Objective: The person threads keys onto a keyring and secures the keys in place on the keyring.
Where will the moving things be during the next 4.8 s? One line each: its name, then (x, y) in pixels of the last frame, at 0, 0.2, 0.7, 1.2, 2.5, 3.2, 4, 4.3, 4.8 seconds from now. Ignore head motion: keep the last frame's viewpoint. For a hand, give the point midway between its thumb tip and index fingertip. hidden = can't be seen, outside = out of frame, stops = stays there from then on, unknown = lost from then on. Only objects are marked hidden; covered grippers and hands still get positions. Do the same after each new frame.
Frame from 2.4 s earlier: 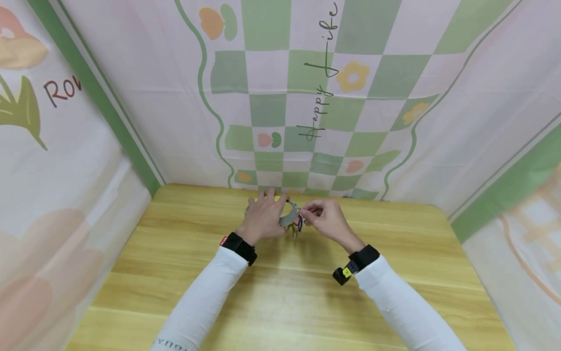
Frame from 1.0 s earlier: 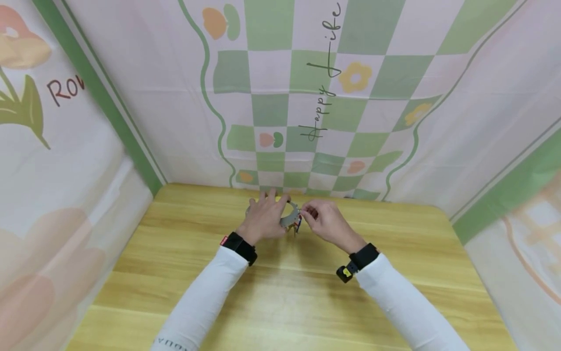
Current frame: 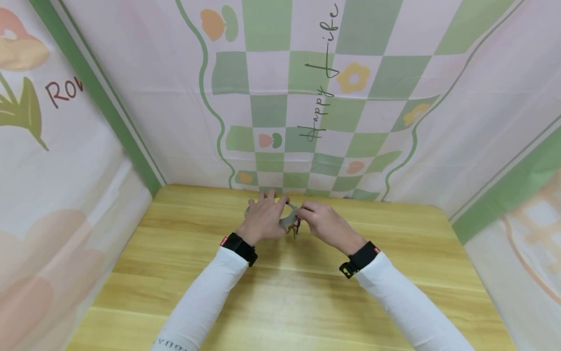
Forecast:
key with black tag: hidden hidden (328, 224) (328, 224) (330, 220) (327, 213) (316, 219) stops
right hand: (310, 216) (310, 215) (333, 208) (346, 221) (348, 215) (340, 205) (328, 208) stops

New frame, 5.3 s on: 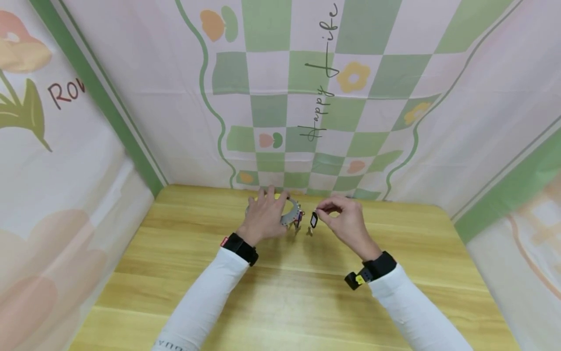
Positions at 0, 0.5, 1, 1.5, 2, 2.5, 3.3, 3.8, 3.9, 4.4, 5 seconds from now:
key with black tag: (314, 221) (310, 225) (306, 230) (300, 228) stops
right hand: (328, 210) (327, 213) (320, 218) (316, 218) (314, 216) (314, 214) stops

